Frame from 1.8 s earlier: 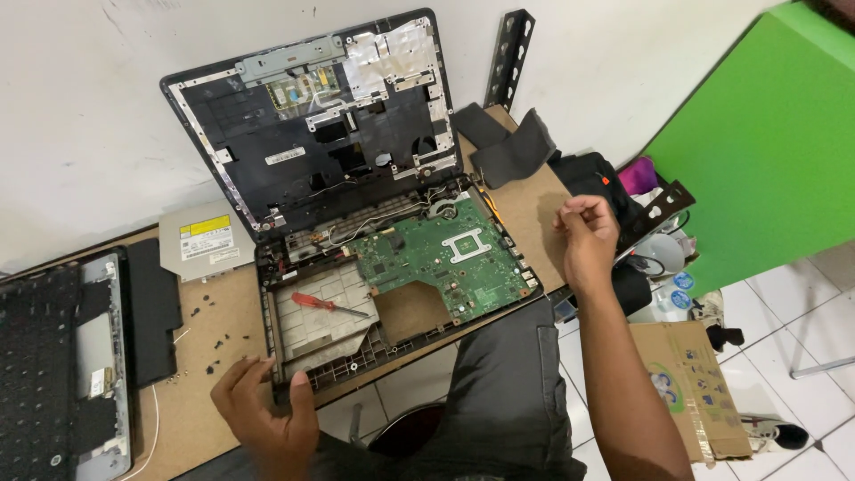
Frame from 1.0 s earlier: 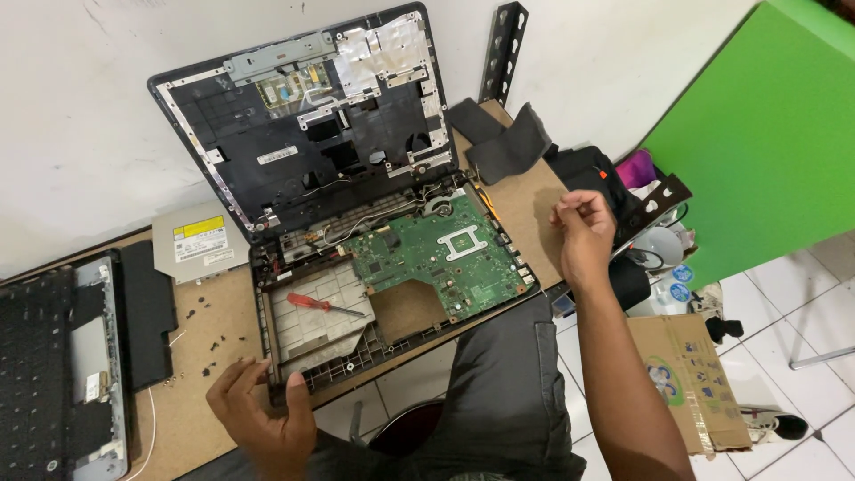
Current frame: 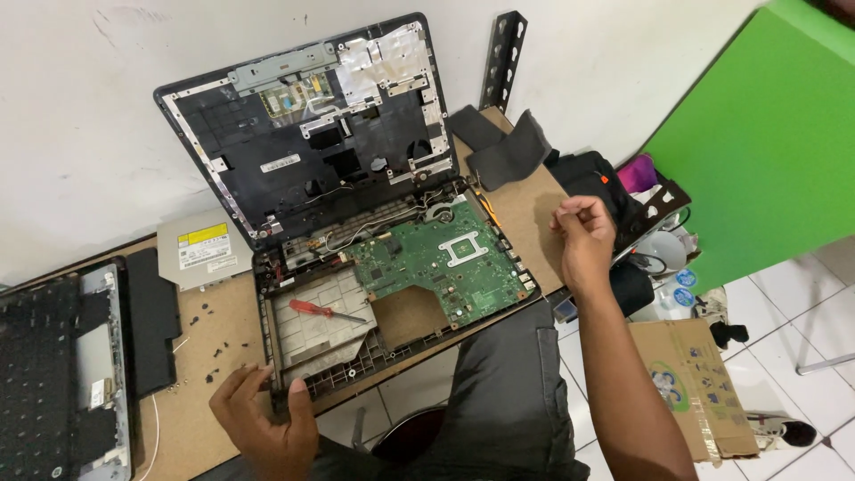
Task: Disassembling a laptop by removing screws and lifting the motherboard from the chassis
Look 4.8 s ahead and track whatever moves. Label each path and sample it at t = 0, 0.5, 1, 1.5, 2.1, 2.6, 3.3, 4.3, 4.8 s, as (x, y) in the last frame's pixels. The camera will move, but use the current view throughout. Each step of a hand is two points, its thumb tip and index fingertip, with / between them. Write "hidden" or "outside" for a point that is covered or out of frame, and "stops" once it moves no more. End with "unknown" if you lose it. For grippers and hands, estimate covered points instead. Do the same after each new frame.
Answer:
left hand: (294, 378)/(266, 368) (294, 367)/(260, 363) (411, 311)/(415, 244) (412, 295)/(437, 236) (421, 284)/(440, 245) (423, 279)/(434, 263) (424, 275)/(418, 273) (425, 282)/(420, 281) (434, 284)/(426, 285)
right hand: (561, 207)/(567, 205) (556, 212)/(558, 209) (542, 218)/(537, 215) (510, 232)/(506, 234) (511, 237)/(505, 231) (510, 240)/(503, 232) (507, 244)/(499, 237) (508, 244)/(501, 236) (505, 209)/(494, 238)

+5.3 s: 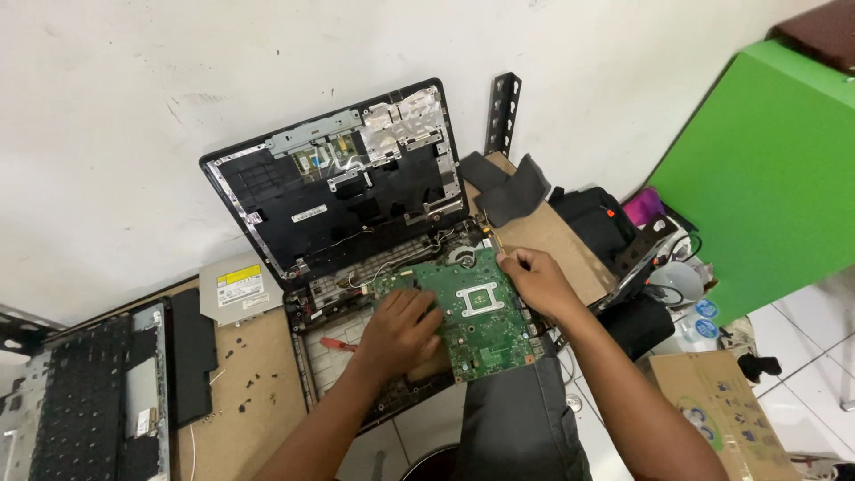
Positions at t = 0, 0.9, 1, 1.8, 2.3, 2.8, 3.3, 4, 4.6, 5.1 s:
left hand: (442, 324)/(439, 313) (420, 341)/(410, 274) (406, 341)/(389, 277) (419, 344)/(393, 317) (459, 351)/(445, 320) stops
right hand: (501, 262)/(504, 277) (509, 268)/(514, 279) (508, 270)/(515, 279) (504, 272)/(512, 291) (489, 267)/(490, 253) (447, 268)/(441, 267) (454, 264)/(450, 274) (450, 261)/(456, 274) (443, 268)/(434, 272) (461, 262)/(442, 275)

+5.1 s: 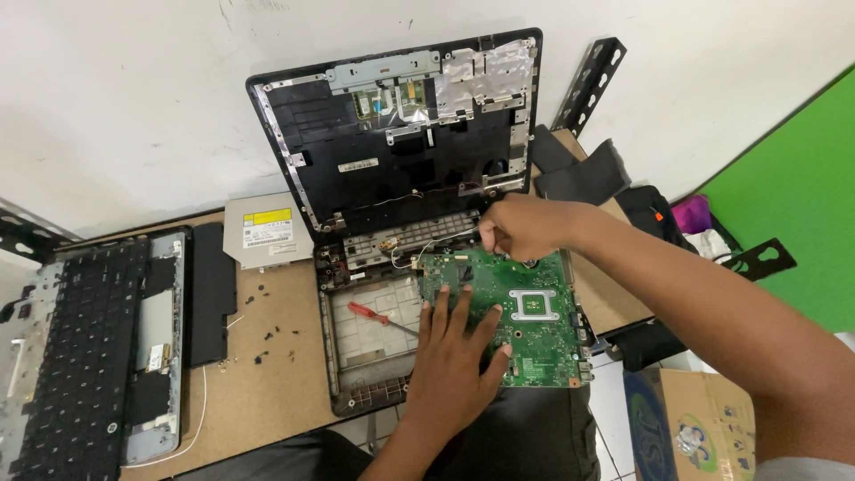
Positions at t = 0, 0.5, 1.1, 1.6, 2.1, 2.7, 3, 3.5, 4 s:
right hand: (517, 246)/(493, 256) (514, 250)/(497, 258) (514, 248)/(491, 255) (508, 261)/(489, 256) (517, 253)/(499, 257) (508, 263)/(477, 242) (513, 261)/(497, 255) (518, 252)/(527, 256) (520, 252)/(513, 258)

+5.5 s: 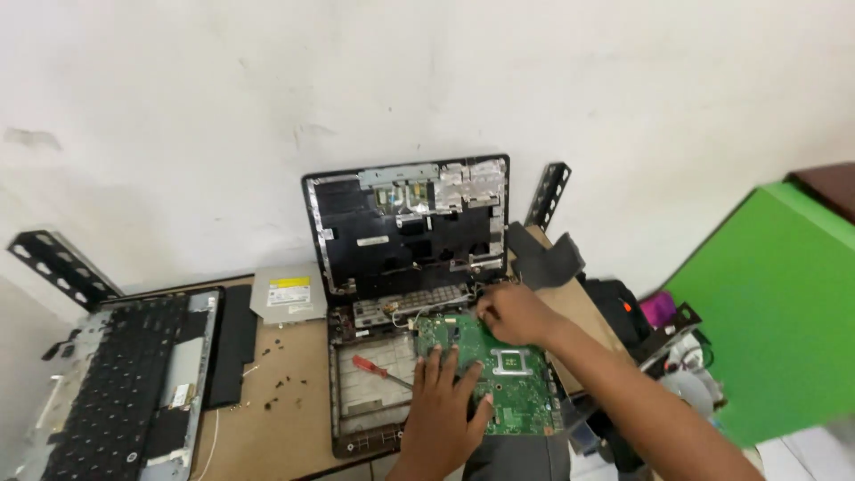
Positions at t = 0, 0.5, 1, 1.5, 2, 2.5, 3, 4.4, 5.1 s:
right hand: (487, 312)/(482, 323) (477, 313)/(482, 322) (483, 309)/(490, 318) (481, 315)/(478, 307) (477, 311)/(475, 309) (528, 302)/(524, 301) (568, 351)/(566, 341) (573, 349)/(567, 345) (578, 353)/(569, 350)

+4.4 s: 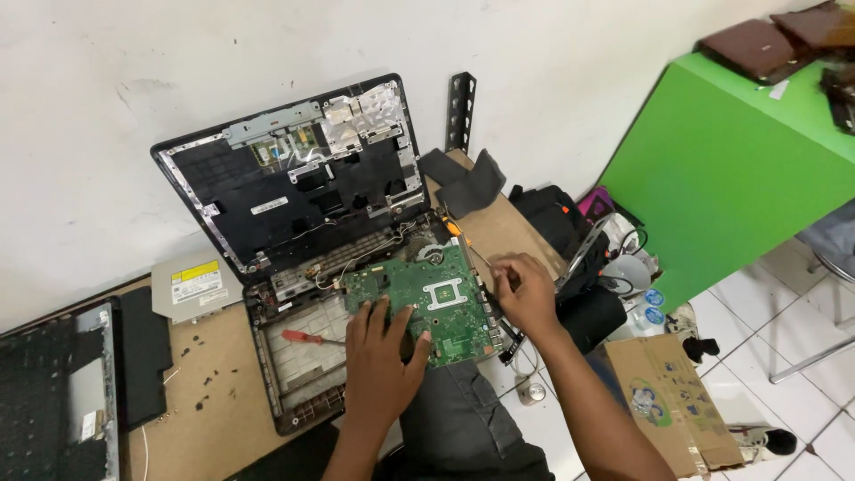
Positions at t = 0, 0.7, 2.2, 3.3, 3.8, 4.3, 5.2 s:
left hand: (425, 336)/(411, 309) (426, 337)/(411, 308) (424, 335)/(408, 309) (430, 318)/(413, 301) (429, 310)/(411, 301) (419, 327)/(406, 305) (421, 330)/(405, 307)

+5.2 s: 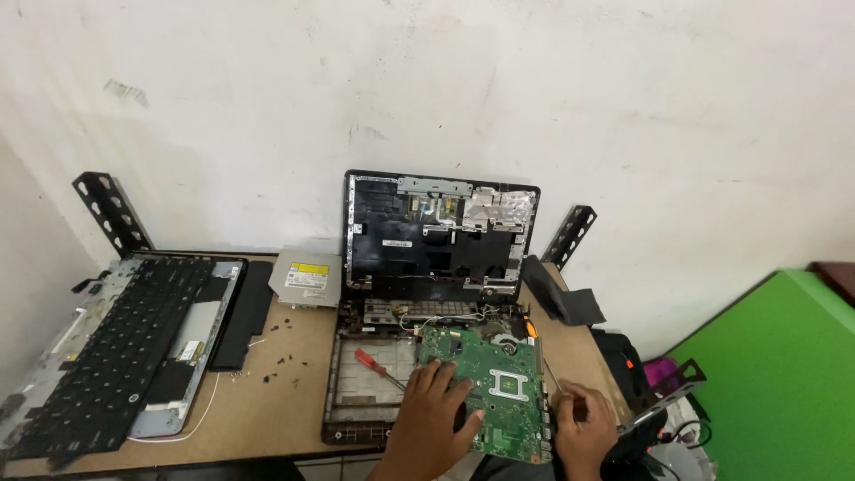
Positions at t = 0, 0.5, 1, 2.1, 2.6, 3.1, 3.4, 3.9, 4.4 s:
left hand: (482, 412)/(471, 384) (480, 407)/(474, 382) (474, 401)/(466, 374) (498, 399)/(494, 381) stops
right hand: (570, 394)/(566, 386) (570, 392)/(565, 391) (572, 398)/(568, 395) (569, 397)/(562, 393) (495, 340)/(480, 326) (486, 336)/(470, 333) (489, 334)/(479, 338) (492, 335)/(482, 337) (493, 338)/(475, 334)

